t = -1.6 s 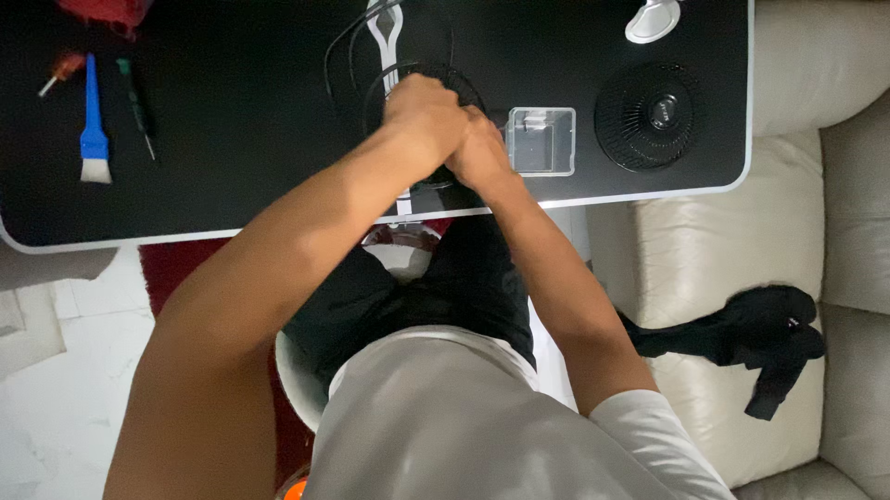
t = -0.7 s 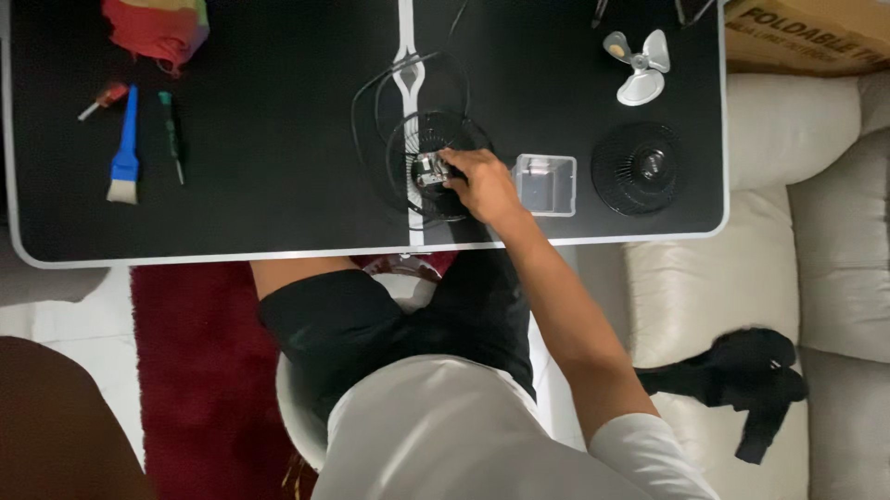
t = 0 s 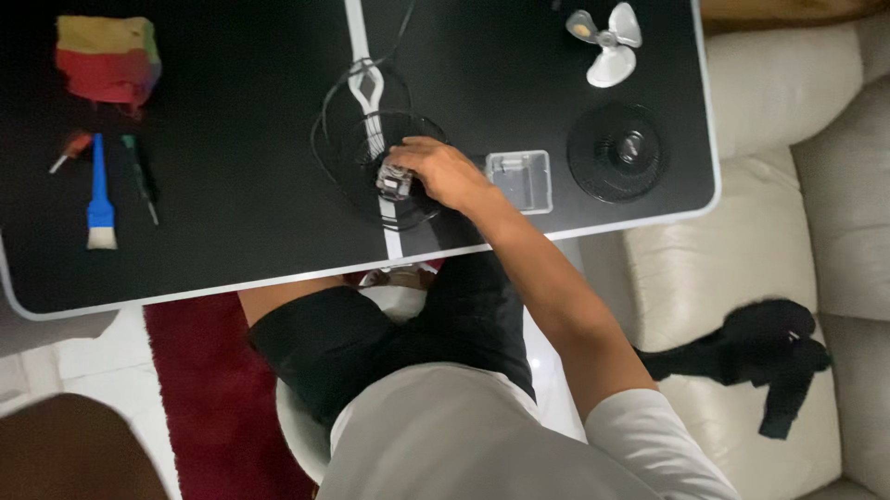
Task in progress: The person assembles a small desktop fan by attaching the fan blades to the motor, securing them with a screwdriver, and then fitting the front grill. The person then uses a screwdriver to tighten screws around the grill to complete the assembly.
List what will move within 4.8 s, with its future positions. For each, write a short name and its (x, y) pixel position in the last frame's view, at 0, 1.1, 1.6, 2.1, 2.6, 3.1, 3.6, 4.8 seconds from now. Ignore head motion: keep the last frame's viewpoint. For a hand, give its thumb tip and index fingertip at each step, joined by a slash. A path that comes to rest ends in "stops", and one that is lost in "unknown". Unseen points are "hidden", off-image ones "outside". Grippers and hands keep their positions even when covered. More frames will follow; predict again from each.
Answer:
black rear fan grill with motor: (395, 172) (394, 176) (387, 191) (385, 205) stops
red and black screwdriver: hidden (335, 202) (335, 226) (332, 243) (307, 261) (291, 276) (296, 281) (334, 235)
left hand: (314, 284)/(316, 265) (365, 216)/(349, 199) (361, 242)/(331, 207) (357, 254)/(338, 234) (330, 269)/(319, 252) (314, 285)/(311, 271) (316, 287)/(314, 275) (352, 242)/(341, 227)
right hand: (420, 175)/(389, 160) (446, 221)/(461, 173) (522, 234)/(549, 200) (511, 227)/(537, 197) (511, 230)/(530, 200) (490, 177)/(493, 170) (496, 167)/(494, 162) (437, 230)/(451, 193)

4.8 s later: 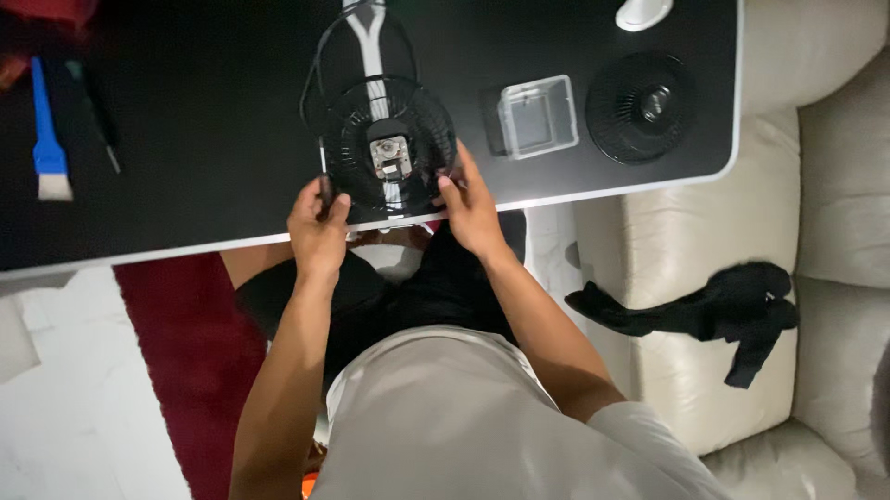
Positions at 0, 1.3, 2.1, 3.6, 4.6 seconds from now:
black rear fan grill with motor: (389, 147) (401, 130) stops
white three-blade fan propeller: (644, 11) outside outside (388, 159) (267, 201)
red and black screwdriver: (325, 186) (296, 197) (300, 163) (263, 167) (263, 167)
left hand: (347, 194)/(333, 176) (322, 214)/(297, 188) (334, 207)/(292, 161) (383, 214)/(378, 195) (301, 240)/(283, 215)
right hand: (442, 183)/(457, 141) (645, 6)/outside (632, 10)/(644, 8) (436, 190)/(434, 190) (436, 182)/(446, 153)

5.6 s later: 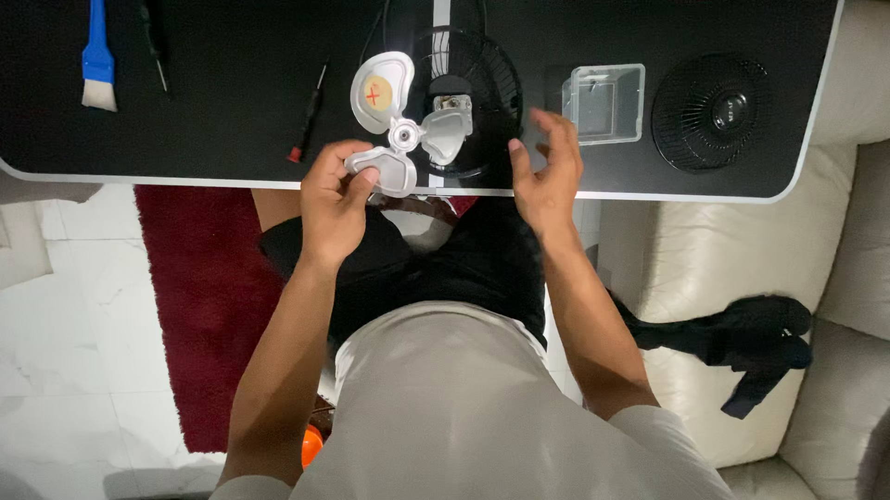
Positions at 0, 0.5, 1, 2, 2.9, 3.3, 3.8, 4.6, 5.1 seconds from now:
white three-blade fan propeller: (403, 135) (447, 128) (461, 112) (464, 103) (460, 101) (458, 100) (458, 102) (462, 102) (481, 102)
left hand: (376, 169)/(372, 148) (404, 152)/(389, 118) (435, 162)/(405, 92) (443, 107)/(426, 89) (431, 144)/(414, 86) (429, 145)/(409, 88) (434, 151)/(410, 76) (409, 123)/(379, 73) (439, 125)/(415, 86)
right hand: (513, 145)/(533, 111) (497, 146)/(499, 129) (505, 132)/(508, 115) (520, 104)/(517, 94) (506, 118)/(507, 110) (503, 116)/(504, 113) (498, 124)/(506, 100) (487, 147)/(504, 125) (501, 130)/(501, 103)

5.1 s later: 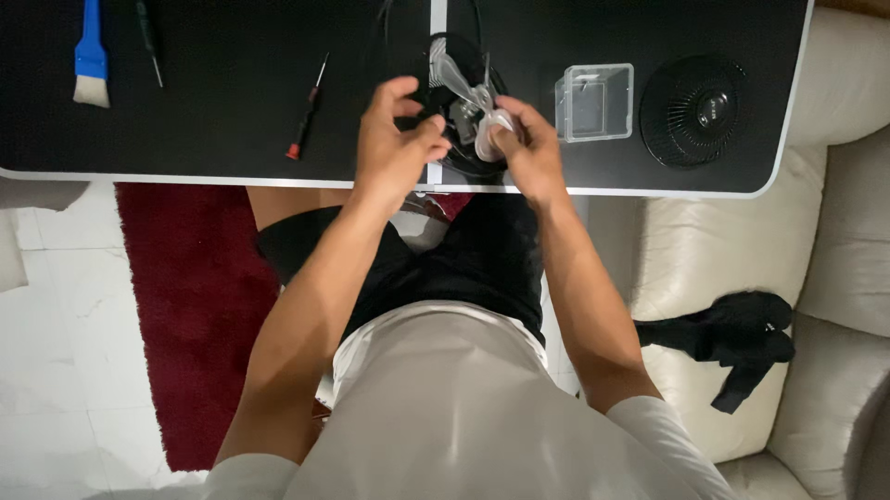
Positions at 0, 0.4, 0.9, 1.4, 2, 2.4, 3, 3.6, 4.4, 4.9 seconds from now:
red and black screwdriver: (309, 110) (309, 110) (309, 110) (317, 89) (348, 74) (456, 115) stops
left hand: (437, 121)/(413, 83) (448, 144)/(430, 94) (462, 162)/(446, 107) (347, 138)/(330, 102) (339, 102)/(340, 91) (448, 127)/(443, 125) (450, 126)/(446, 122) (450, 126)/(444, 123) (448, 123)/(444, 116) (460, 121)/(442, 102)
right hand: (496, 127)/(496, 101) (486, 150)/(495, 102) (479, 184)/(505, 100) (478, 168)/(503, 94) (469, 169)/(495, 98) stops

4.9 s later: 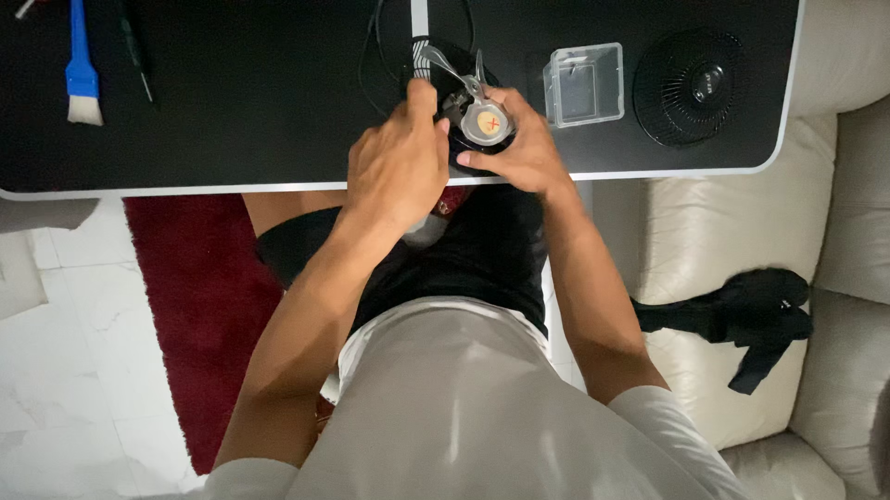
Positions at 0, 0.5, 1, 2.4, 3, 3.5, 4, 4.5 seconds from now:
white three-blade fan propeller: (473, 90) (473, 92) (473, 91) (470, 96) (465, 97) stops
left hand: (444, 123)/(425, 105) (449, 113)/(435, 110) (444, 129)/(447, 105) (425, 140)/(430, 118) (425, 138)/(427, 136) (416, 145)/(422, 110) (420, 147)/(423, 137) (416, 148)/(423, 116)
right hand: (461, 163)/(481, 95) (461, 166)/(481, 98) (461, 164)/(481, 96) (464, 175)/(483, 97) (465, 178)/(481, 96) stops

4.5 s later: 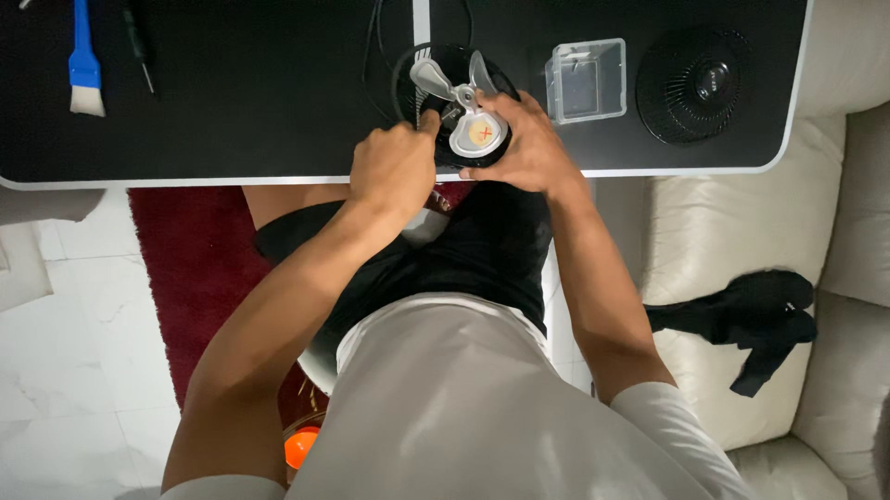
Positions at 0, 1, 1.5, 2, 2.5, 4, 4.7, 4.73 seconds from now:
black rear fan grill with motor: (452, 107) (446, 103) (430, 110) (432, 111) (441, 108) stops
white three-blade fan propeller: (464, 97) (453, 96) (432, 109) (436, 113) (444, 107) stops
red and black screwdriver: (429, 123) (408, 122) (347, 132) (363, 131) (369, 125) (371, 124) (269, 80) (269, 79)
left hand: (419, 146)/(426, 113) (388, 148)/(394, 126) (371, 141)/(352, 147) (383, 141)/(373, 141) (390, 143)/(380, 135) (392, 142)/(380, 133) (276, 111)/(259, 82) (273, 108)/(258, 81)
right hand: (468, 181)/(478, 98) (438, 179)/(471, 83) (480, 135)/(497, 82) (478, 154)/(489, 79) (460, 157)/(494, 98) (509, 119)/(518, 99) (496, 156)/(526, 112) (497, 157)/(525, 113)

